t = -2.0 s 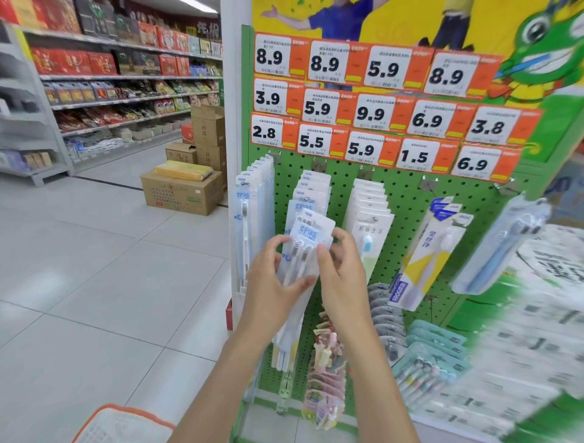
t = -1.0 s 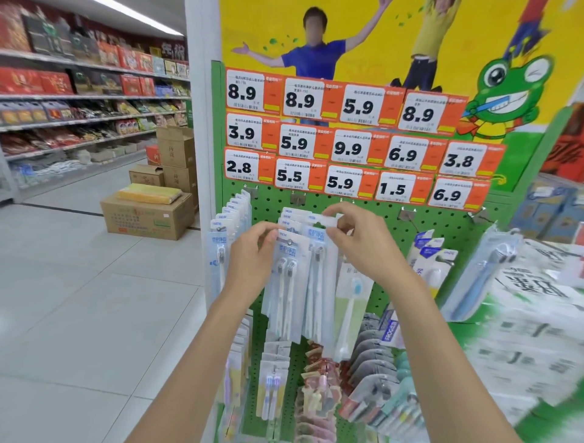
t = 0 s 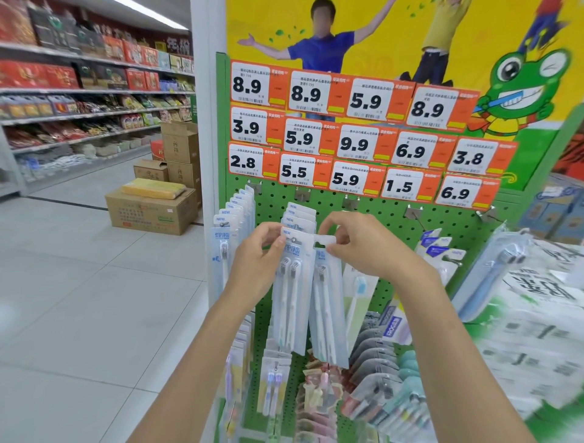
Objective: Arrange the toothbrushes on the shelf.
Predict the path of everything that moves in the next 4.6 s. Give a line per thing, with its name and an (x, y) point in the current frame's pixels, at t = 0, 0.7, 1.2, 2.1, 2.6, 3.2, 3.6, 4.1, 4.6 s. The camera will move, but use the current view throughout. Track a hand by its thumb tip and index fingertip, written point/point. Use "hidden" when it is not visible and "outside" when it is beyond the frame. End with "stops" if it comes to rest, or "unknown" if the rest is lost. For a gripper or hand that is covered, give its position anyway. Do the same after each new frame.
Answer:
blue twin toothbrush pack: (327, 300) (299, 282) hidden hidden hidden hidden hidden hidden hidden
blue twin toothbrush pack: hidden hidden (303, 274) (322, 310) (324, 316) (300, 289) (288, 319) (285, 337) (278, 323)
left hand: (284, 236)/(290, 228) (272, 235)/(281, 222) (276, 230)/(289, 215) (281, 230)/(287, 215) (287, 240)/(283, 213) (295, 253)/(305, 245) (274, 273)/(285, 268) (269, 287)/(279, 283) (265, 298)/(264, 288)
right hand: (330, 244)/(321, 239) (314, 218)/(303, 217) (305, 221)/(303, 225) (334, 255)/(336, 268) (342, 260)/(341, 270) (343, 213)/(336, 225) (312, 252)/(323, 284) (295, 312)/(318, 344) (285, 320)/(294, 333)

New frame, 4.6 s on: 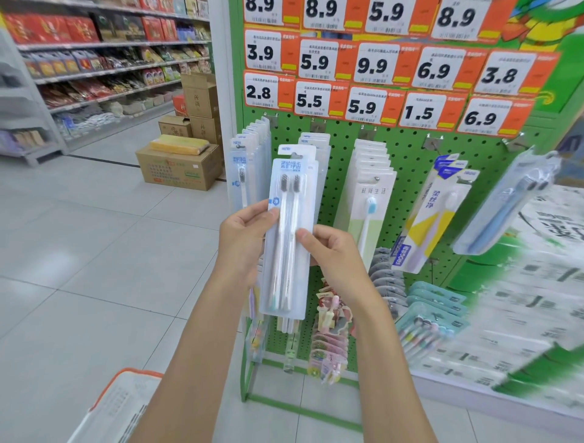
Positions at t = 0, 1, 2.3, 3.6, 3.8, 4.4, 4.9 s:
blue twin toothbrush pack: (289, 233) (262, 224) (285, 196) (336, 200) (338, 205) (335, 204) (330, 198)
left hand: (278, 213)/(277, 204) (243, 202)/(266, 201) (298, 209)/(298, 204) (298, 158)/(298, 138) stops
right hand: (294, 223)/(304, 246) (267, 250)/(277, 227) (289, 192)/(286, 172) (361, 135)/(351, 140) (355, 143)/(346, 149) (347, 148)/(337, 152) (336, 139)/(328, 140)

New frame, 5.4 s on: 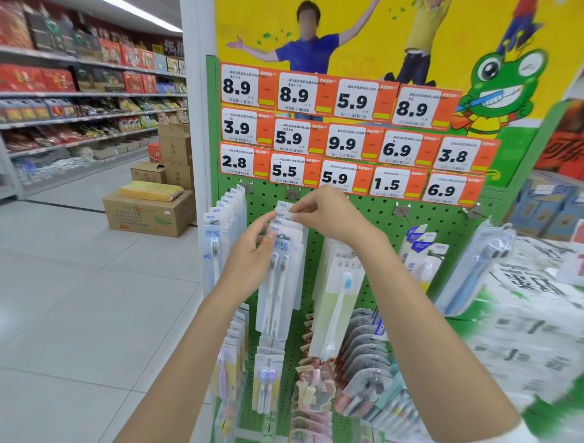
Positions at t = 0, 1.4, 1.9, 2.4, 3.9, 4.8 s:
blue twin toothbrush pack: hidden (307, 264) (314, 282) (300, 272) (283, 289) (259, 275)
left hand: (272, 230)/(277, 211) (269, 226)/(279, 216) (267, 226)/(277, 215) (286, 220)/(288, 200) (268, 264)/(257, 247) (239, 253)/(254, 245)
right hand: (293, 215)/(289, 212) (319, 215)/(316, 222) (319, 225)/(312, 216) (336, 205)/(332, 182) (295, 304)/(284, 290) (269, 314)/(259, 304)

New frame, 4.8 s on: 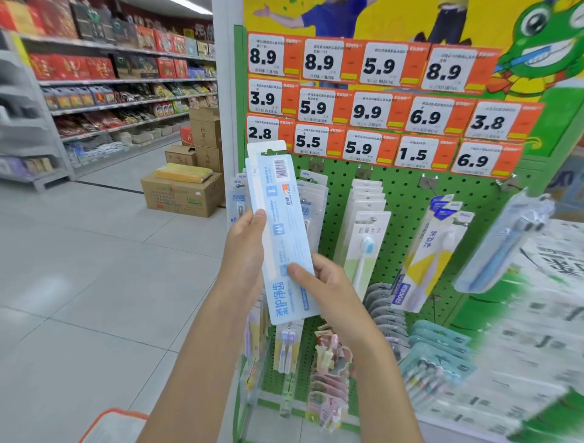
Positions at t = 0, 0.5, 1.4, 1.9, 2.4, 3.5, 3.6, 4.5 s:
blue twin toothbrush pack: (281, 233) (291, 233) (309, 241) (331, 231) (342, 218) (336, 221) (336, 221) (329, 225)
left hand: (263, 212)/(277, 206) (272, 212)/(290, 209) (324, 229)/(334, 213) (319, 206)/(325, 200) (293, 169)/(298, 169) (298, 170)/(316, 179) (298, 169)/(317, 180) (294, 181)/(305, 175)
right hand: (289, 268)/(280, 260) (299, 250)/(287, 259) (327, 164)/(336, 161) (362, 159)/(361, 180) (356, 153)/(352, 167) (360, 175)/(363, 166) (363, 175)/(365, 163) (332, 181)/(326, 185)

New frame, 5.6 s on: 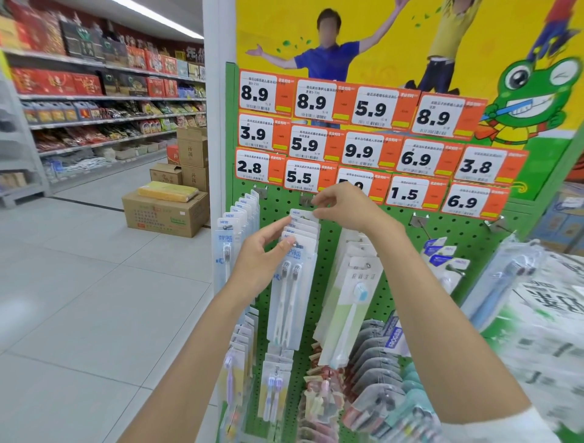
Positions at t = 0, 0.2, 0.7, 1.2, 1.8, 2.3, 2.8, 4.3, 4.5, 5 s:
blue twin toothbrush pack: hidden (308, 267) (324, 282) (328, 305) (285, 310) (294, 306) (283, 305) (271, 302) (290, 308) (285, 300)
left hand: (291, 237)/(289, 215) (292, 237)/(291, 215) (287, 238)/(279, 213) (292, 246)/(300, 228) (272, 245)/(279, 234) (281, 274)/(278, 256) (267, 289)/(264, 281) (256, 288)/(275, 280) (271, 289)/(291, 278) (294, 298)/(266, 256)
right hand: (314, 211)/(310, 207) (314, 219)/(312, 221) (330, 223)/(323, 203) (354, 246)/(345, 239) (314, 244)/(325, 282) (306, 294)/(305, 316) (292, 317)/(277, 307) (281, 307)/(295, 278) (288, 271)/(288, 246) (310, 255)/(317, 227)

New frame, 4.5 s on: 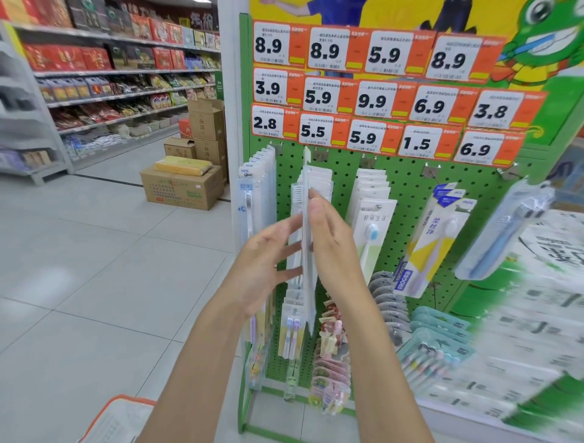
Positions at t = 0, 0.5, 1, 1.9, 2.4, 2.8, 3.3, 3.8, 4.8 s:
blue twin toothbrush pack: (308, 239) (303, 235) (348, 224) (334, 211) (320, 216) hidden hidden hidden hidden
green and white single toothbrush pack: (369, 247) (369, 247) (369, 247) (369, 247) (369, 247) (369, 247) (369, 240) (384, 232) (476, 310)
left hand: (290, 222)/(308, 215) (310, 234)/(284, 201) (314, 192)/(314, 163) (314, 190)/(317, 165) (316, 190)/(316, 163) (329, 176)/(336, 155) (354, 207)/(362, 198) (361, 228)/(366, 217) (415, 247)/(413, 248)
right hand: (305, 204)/(305, 186) (325, 192)/(331, 166) (382, 155)/(376, 138) (336, 165)/(331, 161) (328, 166)/(318, 161) (388, 160)/(367, 156) (394, 205)/(386, 205) (405, 202)/(401, 204) (438, 254)/(440, 279)

